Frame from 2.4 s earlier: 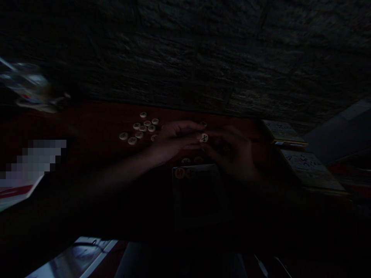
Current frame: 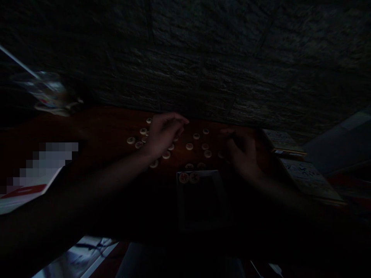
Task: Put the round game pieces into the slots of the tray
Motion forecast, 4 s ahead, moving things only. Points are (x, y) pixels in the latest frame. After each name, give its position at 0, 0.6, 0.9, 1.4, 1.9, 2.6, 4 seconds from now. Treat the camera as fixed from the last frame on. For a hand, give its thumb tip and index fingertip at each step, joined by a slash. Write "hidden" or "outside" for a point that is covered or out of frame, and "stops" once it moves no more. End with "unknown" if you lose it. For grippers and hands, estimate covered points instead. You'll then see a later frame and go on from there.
left hand: (183, 121)/(188, 124) (169, 120)/(174, 120) (168, 127)/(171, 127) (168, 141)/(162, 141) unknown
right hand: (224, 136)/(220, 135) (223, 135)/(218, 135) (221, 135)/(216, 135) (221, 135)/(216, 135) (223, 137)/(218, 135) (212, 131)/(206, 135) (207, 137)/(204, 131)

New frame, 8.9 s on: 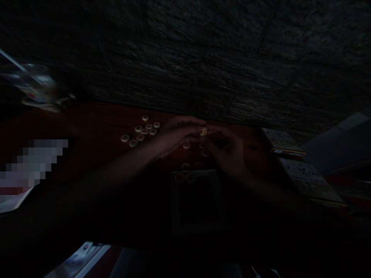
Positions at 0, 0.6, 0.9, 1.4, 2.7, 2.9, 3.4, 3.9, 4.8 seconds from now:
round wooden game piece with red character: (203, 131) (192, 133) (198, 136) (204, 130) (206, 131) (206, 130) (206, 130) (208, 133) (205, 131)
left hand: (205, 128)/(206, 123) (198, 121)/(208, 121) (199, 121)/(211, 124) (209, 132)/(211, 126) (209, 129)/(210, 129) (209, 130)/(209, 128) (208, 131)/(206, 127) (209, 133)/(206, 130) (208, 137)/(207, 129)
right hand: (202, 138)/(204, 129) (197, 143)/(199, 131) (197, 143)/(194, 136) (205, 132)/(201, 132) (202, 139)/(202, 122) (201, 139)/(204, 124) (205, 137)/(204, 122) (203, 141)/(205, 130) (207, 135)/(206, 128)

